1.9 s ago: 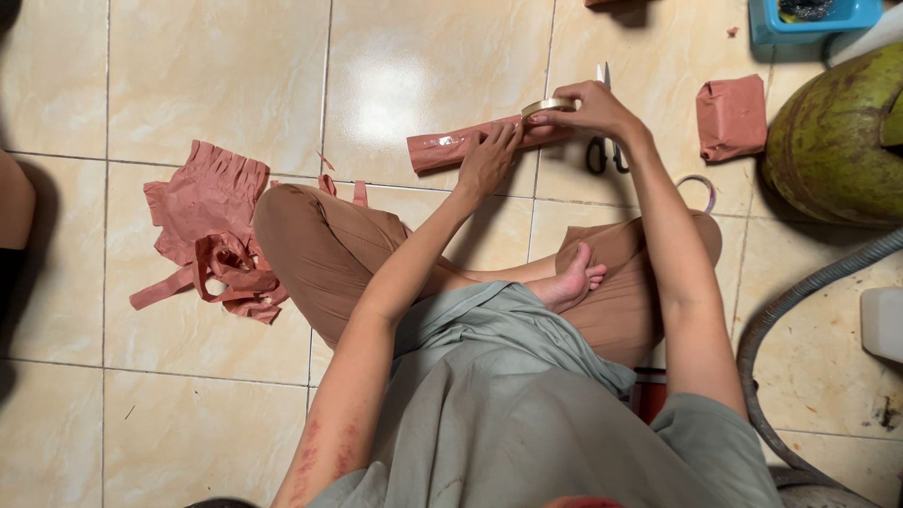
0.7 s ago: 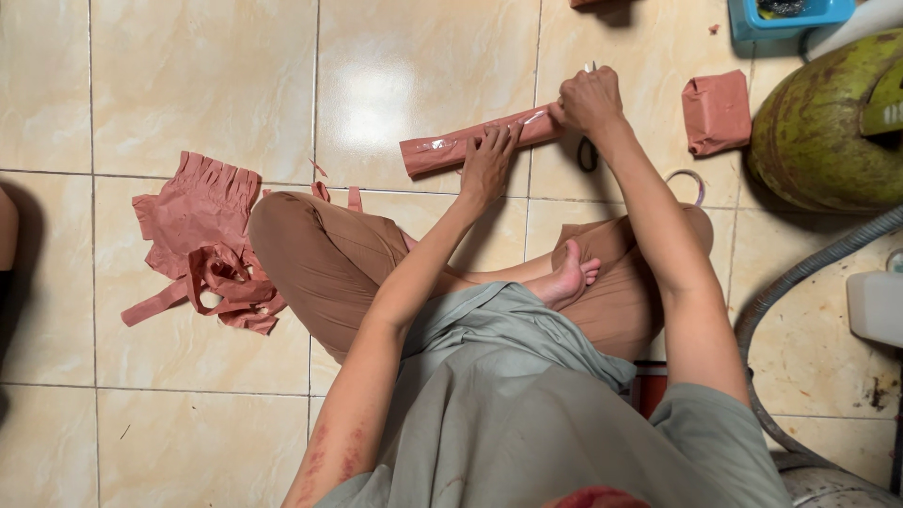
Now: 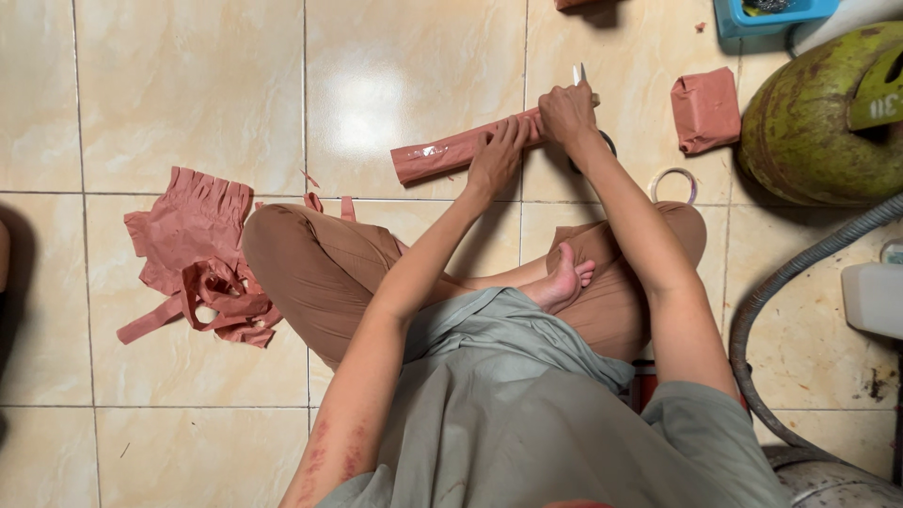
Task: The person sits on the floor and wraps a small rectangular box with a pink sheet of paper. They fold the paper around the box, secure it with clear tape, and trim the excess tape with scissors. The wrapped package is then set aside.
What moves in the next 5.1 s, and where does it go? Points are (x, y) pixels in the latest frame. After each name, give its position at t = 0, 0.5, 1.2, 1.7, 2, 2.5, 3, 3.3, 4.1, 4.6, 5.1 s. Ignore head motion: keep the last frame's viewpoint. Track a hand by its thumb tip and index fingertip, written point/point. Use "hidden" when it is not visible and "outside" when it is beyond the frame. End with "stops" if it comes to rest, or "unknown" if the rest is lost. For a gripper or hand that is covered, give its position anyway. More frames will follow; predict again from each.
long pink paper-wrapped package: (470, 147) (472, 156) (468, 168) (464, 162) (471, 160) (468, 157) (467, 161) (463, 163) (467, 161) stops
roll of clear tape: (581, 102) (586, 98) (574, 94) (558, 104) (560, 106) (558, 98) (561, 99) (561, 97) (568, 101) stops
left hand: (515, 154)/(520, 119) (506, 166)/(518, 127) (516, 156)/(509, 118) (538, 111)/(529, 97) (532, 123)/(543, 103) (526, 126)/(536, 102) (523, 121)/(542, 95) (528, 111)/(538, 96) (529, 111)/(543, 112) (531, 123)/(548, 95) (531, 149)/(535, 117)
right hand: (548, 113)/(558, 118) (547, 123)/(559, 120) (546, 124)/(547, 120) (580, 107)/(589, 99) (549, 135)/(561, 132) (546, 105)/(542, 105) (548, 110)/(544, 105) (550, 110)/(546, 106) (555, 110)/(550, 110) stops

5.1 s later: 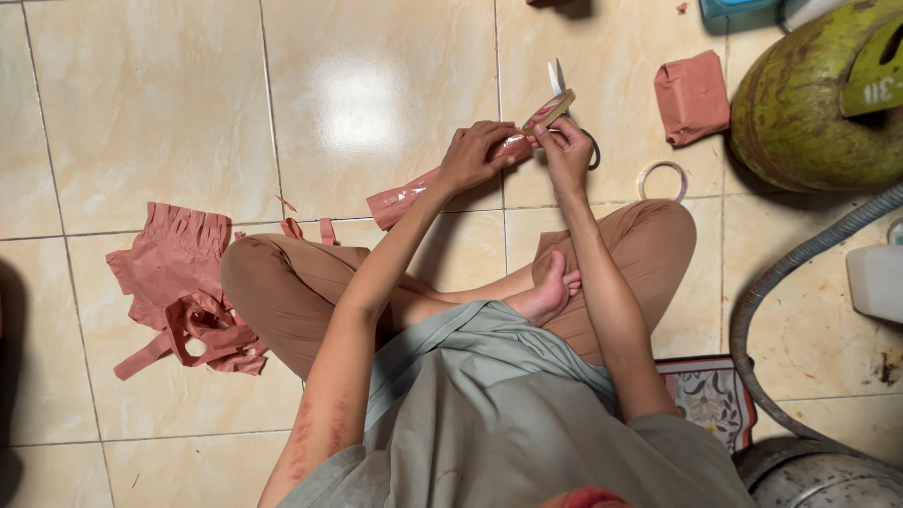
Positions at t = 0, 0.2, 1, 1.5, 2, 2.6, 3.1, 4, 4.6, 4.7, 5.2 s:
long pink paper-wrapped package: (449, 178) (450, 179) (466, 203) (465, 208) (470, 201) stops
roll of clear tape: (549, 111) (554, 114) (538, 104) (545, 95) (534, 83) (540, 88) (536, 85) (549, 90) (548, 51) (535, 39) (436, 85)
black-handled scissors: (569, 119) (569, 119) (569, 119) (569, 119) (569, 119) (572, 135) (579, 169) (550, 154) (573, 154) (590, 139) (626, 140)
left hand: (513, 163)/(515, 130) (511, 160)/(512, 122) (521, 153)/(504, 105) (526, 113)/(524, 128) (541, 104)/(524, 99) (538, 84)/(538, 117) (533, 78)/(530, 126) (545, 83)/(534, 127) (530, 44)/(540, 93) (517, 36)/(539, 80) (435, 77)/(461, 99)
right hand: (538, 125)/(535, 120) (542, 122)/(537, 121) (524, 117)/(526, 117) (533, 115)/(535, 114) (542, 116)/(540, 106) (569, 170)/(594, 141) (591, 192)/(592, 178) (553, 173)/(555, 159) (569, 179)/(586, 155) (586, 171)/(613, 144) (616, 162)/(641, 141)

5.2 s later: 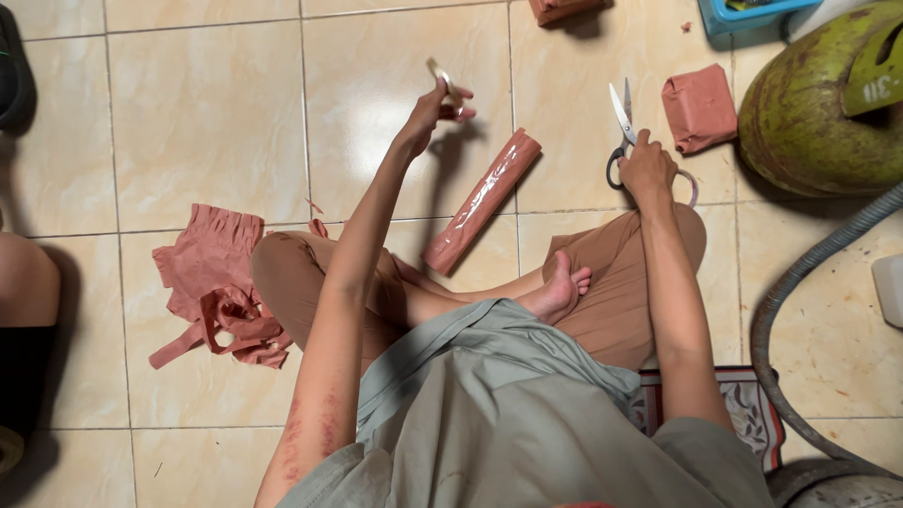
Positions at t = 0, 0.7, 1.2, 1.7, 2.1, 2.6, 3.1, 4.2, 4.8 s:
long pink paper-wrapped package: (483, 202) (483, 202) (483, 202) (479, 194) (477, 190) (476, 196) (478, 190) (515, 135) (505, 155)
roll of clear tape: (444, 86) (441, 128) (439, 118) stops
left hand: (443, 78)/(468, 100) (422, 153)/(402, 107) (431, 164)/(430, 153) (477, 201)/(460, 181) (473, 190)/(464, 174) (477, 191)/(468, 181) (475, 187)/(467, 179) (499, 184)/(474, 141) (497, 200)/(468, 162)
right hand: (620, 160)/(644, 139) (620, 161)/(645, 137) (620, 158)/(643, 137) (496, 185)/(504, 203) (484, 174)/(518, 167) (511, 142)/(514, 142) (511, 122)/(516, 137) (497, 173)/(527, 140) (493, 190)/(525, 165)

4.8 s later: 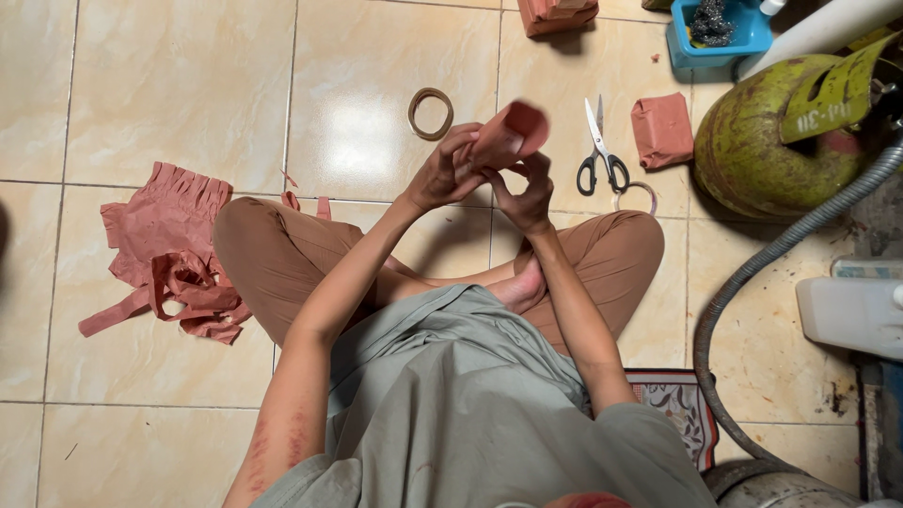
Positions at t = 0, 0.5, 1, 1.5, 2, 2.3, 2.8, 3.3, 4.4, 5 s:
long pink paper-wrapped package: (501, 141) (498, 149) (491, 143) (493, 142) (477, 179) (476, 181) (482, 151) (481, 132) (471, 133) (478, 129)
left hand: (492, 178)/(474, 132) (489, 182)/(479, 127) (488, 184)/(476, 133) (492, 177)/(475, 119) (485, 152)/(468, 132) (486, 150)/(470, 132) (471, 123)/(458, 115) (459, 103)/(432, 96) stops
right hand: (488, 170)/(522, 147) (487, 175)/(518, 152) (484, 174)/(511, 147) (489, 165)/(532, 126) (499, 156)/(504, 142) (500, 153)/(502, 142) (531, 143)/(537, 133) (504, 188)/(512, 176) (519, 179)/(524, 176) (544, 169)/(557, 140)

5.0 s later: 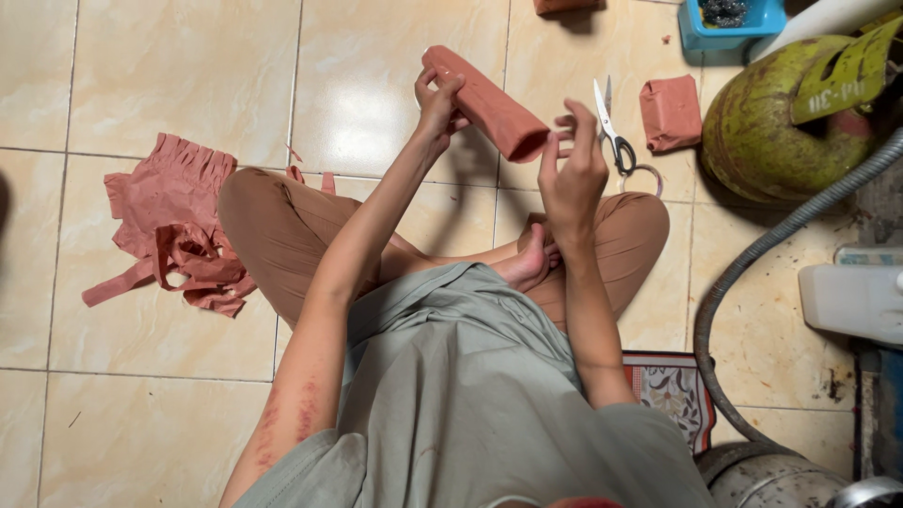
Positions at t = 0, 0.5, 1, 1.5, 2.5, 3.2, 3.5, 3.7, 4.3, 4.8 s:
long pink paper-wrapped package: (485, 104) (496, 101) (488, 81) (488, 80) (475, 80) (477, 82) (479, 83) (483, 87) (493, 106) (492, 134)
left hand: (461, 75)/(435, 71) (476, 74)/(450, 63) (465, 53)/(436, 38) (463, 57)/(428, 34) (447, 44)/(421, 15) (468, 40)/(460, 5) (466, 45)/(454, 15) (478, 53)/(469, 25) (488, 79)/(468, 74) (477, 150)/(471, 124)
right hand: (556, 136)/(571, 104) (505, 158)/(556, 122) (526, 185)/(551, 164) (525, 159)/(595, 140) (573, 175)/(571, 151) (515, 137)/(498, 132) (505, 143)/(495, 138) (504, 145)/(497, 142) (506, 143)/(496, 121) (484, 148)/(503, 116)

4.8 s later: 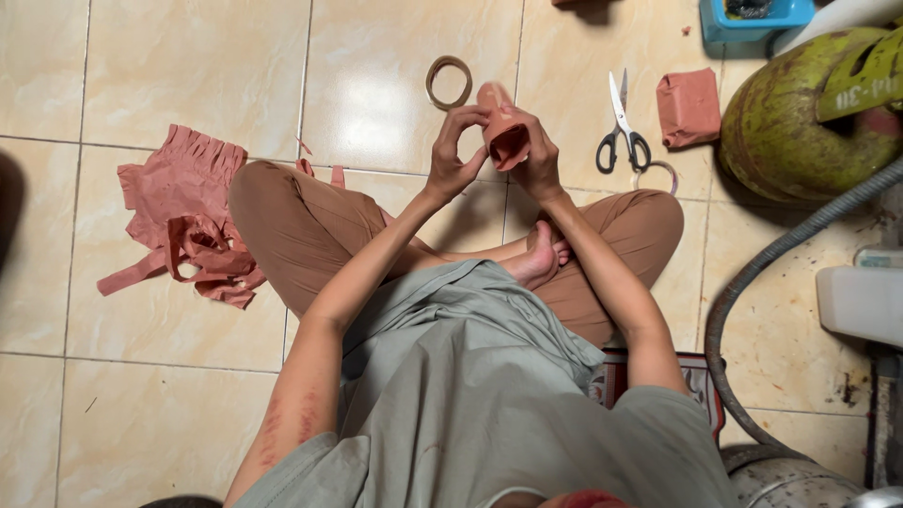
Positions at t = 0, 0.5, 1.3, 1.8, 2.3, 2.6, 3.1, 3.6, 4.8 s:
long pink paper-wrapped package: (504, 130) (527, 123) (508, 134) (504, 129) (498, 139) (492, 134) (486, 133) (480, 132) (481, 144)
left hand: (488, 146)/(482, 119) (502, 138)/(500, 115) (508, 119)/(502, 82) (507, 104)/(497, 74) (490, 116)/(490, 94) (486, 114)/(486, 97) (485, 116)/(477, 94) (479, 118)/(473, 94) (479, 118)/(476, 103)
right hand: (495, 143)/(516, 111) (507, 146)/(550, 129) (520, 123)/(546, 104) (511, 125)/(538, 101) (503, 126)/(526, 102) (503, 118)/(518, 98) (498, 110)/(507, 95) (495, 109)/(498, 97) (487, 107)/(496, 85)

